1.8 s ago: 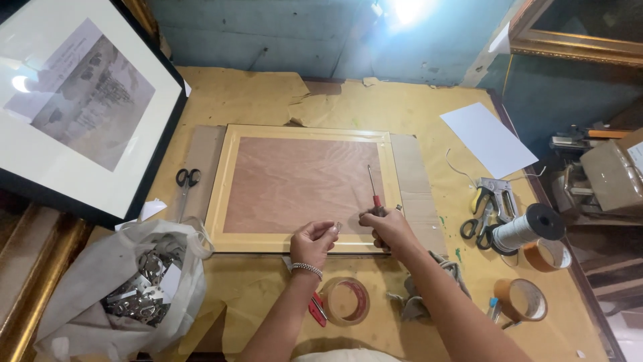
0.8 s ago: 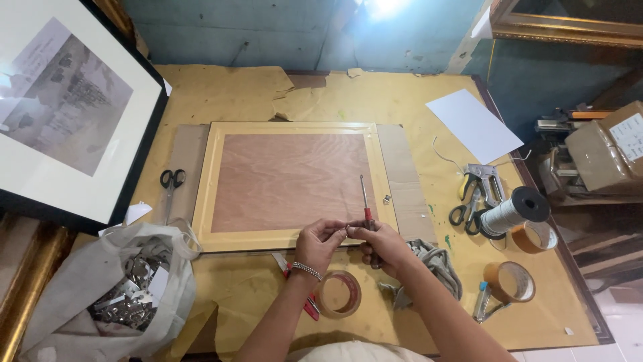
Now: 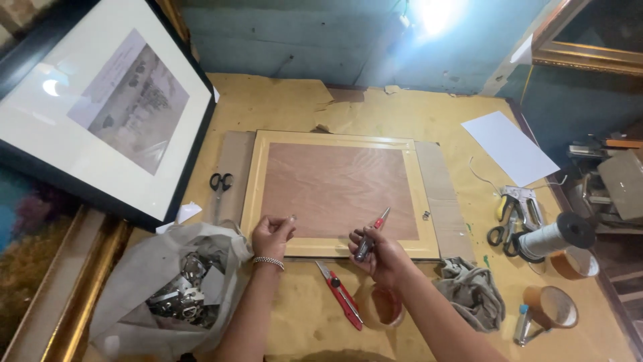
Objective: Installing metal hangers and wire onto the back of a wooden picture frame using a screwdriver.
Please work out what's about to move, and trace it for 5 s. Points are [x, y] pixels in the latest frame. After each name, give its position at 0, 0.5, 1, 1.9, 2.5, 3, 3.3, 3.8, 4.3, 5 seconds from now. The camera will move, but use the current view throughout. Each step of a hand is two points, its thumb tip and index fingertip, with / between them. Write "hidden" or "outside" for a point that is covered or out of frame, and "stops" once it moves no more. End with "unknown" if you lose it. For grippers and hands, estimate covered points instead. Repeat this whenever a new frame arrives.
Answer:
red-collared screwdriver: [374, 231] [261, 234] [250, 214] [237, 220] [249, 217] [329, 219] [377, 223] [262, 216] [250, 215] [252, 214]
small metal hanger: [292, 218] [230, 208] [248, 199] hidden hidden [283, 200] [258, 196] [237, 200] stops
left hand: [295, 220]/[286, 221] [229, 212]/[228, 208] [247, 197]/[244, 199] [234, 190]/[232, 189] [240, 181]/[240, 183] [285, 200]/[281, 204] [260, 196]/[256, 196] [239, 205]/[236, 199] stops
right hand: [365, 228]/[357, 231] [247, 241]/[243, 246] [251, 234]/[259, 228] [237, 229]/[237, 223] [241, 244]/[248, 236] [319, 222]/[316, 221] [364, 219]/[369, 219] [263, 233]/[270, 219] [252, 229]/[258, 218] [267, 233]/[264, 213]

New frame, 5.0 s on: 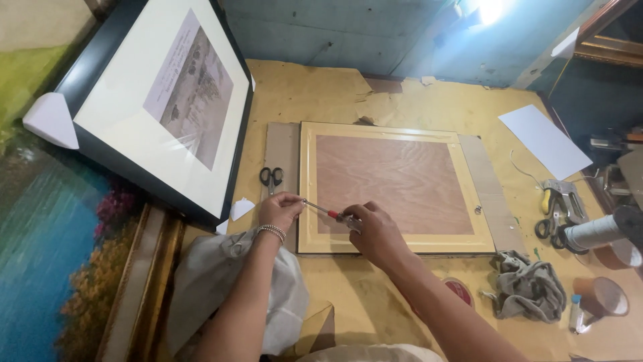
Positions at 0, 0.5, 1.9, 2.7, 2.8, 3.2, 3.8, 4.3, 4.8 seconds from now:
red-collared screwdriver: [333, 214] [318, 195] [310, 189] [311, 192] [309, 194] [307, 197] [313, 194] stops
left hand: [304, 207]/[303, 199] [301, 204]/[301, 200] [300, 212]/[300, 210] [316, 238]/[307, 218] [317, 237]/[307, 217] [315, 239]/[300, 216] [314, 239]/[304, 215] stops
right hand: [351, 234]/[344, 213] [328, 195]/[323, 185] [302, 175]/[324, 174] [310, 190]/[308, 172] [317, 191]/[312, 187] [308, 191]/[315, 180] [324, 184]/[314, 178] [333, 182]/[313, 183] [327, 186]/[308, 183]

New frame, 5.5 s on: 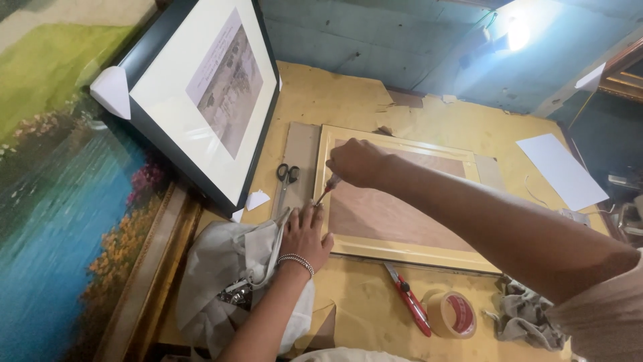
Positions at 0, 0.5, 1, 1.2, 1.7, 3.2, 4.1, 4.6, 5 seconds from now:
right hand: [329, 166]/[338, 167] [332, 167]/[346, 175] [333, 174]/[344, 180] [351, 175]/[335, 186] [344, 178]/[333, 189] [342, 182]/[331, 187] [343, 186]/[318, 173] [353, 185]/[328, 172] [329, 170]/[343, 175]

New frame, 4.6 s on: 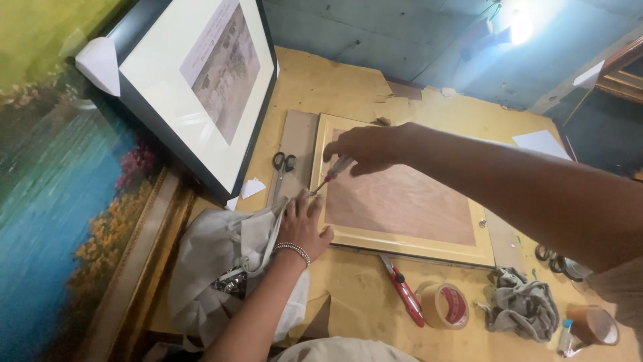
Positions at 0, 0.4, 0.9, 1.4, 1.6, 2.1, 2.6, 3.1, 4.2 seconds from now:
right hand: [354, 174]/[329, 161] [329, 159]/[343, 164] [332, 159]/[339, 164] [335, 161]/[346, 169] [345, 166]/[329, 169] [343, 165]/[331, 173] [350, 166]/[331, 169] [343, 172]/[323, 163] [336, 177]/[323, 181]

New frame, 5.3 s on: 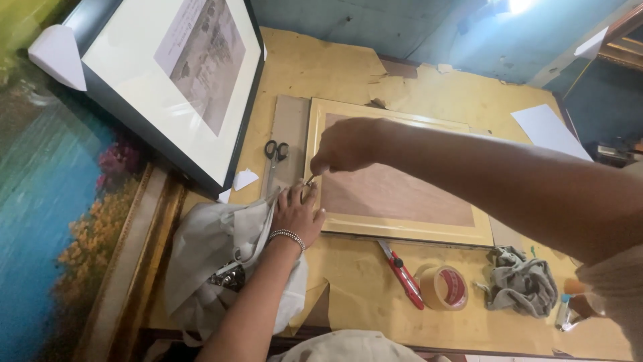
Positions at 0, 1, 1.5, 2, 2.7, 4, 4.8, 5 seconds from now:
red-collared screwdriver: [314, 175] [468, 220] [566, 245] [551, 263] stops
left hand: [322, 210]/[315, 185] [389, 222]/[386, 205] [530, 244]/[526, 235] [611, 262]/[603, 258] outside outside outside outside
right hand: [332, 165]/[314, 172] [468, 254]/[466, 236] [599, 265]/[603, 259] [628, 260]/[617, 258] outside outside outside outside

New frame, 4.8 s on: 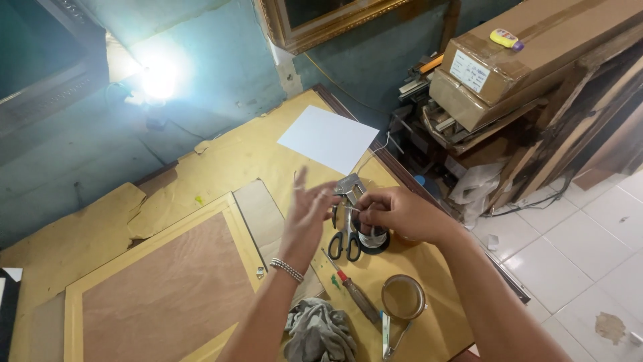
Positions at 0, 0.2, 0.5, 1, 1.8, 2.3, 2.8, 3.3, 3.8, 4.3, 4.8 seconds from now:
white hanging wire: [352, 208] [363, 190] [328, 188] [348, 197] [289, 179] [228, 190] [168, 227] [54, 310] [134, 361] outside [271, 337]
left hand: [326, 187]/[308, 169] [367, 199]/[356, 184] [290, 183]/[280, 173] [356, 180]/[370, 185] [220, 186]/[224, 191] [116, 196]/[122, 203] [28, 256]/[34, 269] outside outside outside/[205, 289] [266, 144]/[291, 146]
right hand: [360, 221]/[352, 218] [367, 197]/[363, 198] [369, 197]/[363, 190] [345, 206]/[341, 205] [373, 166]/[372, 181] [346, 176]/[345, 191] [327, 181]/[354, 195] [229, 233]/[249, 235] [268, 266]/[287, 266] [232, 288]/[232, 301] [279, 238]/[272, 207]

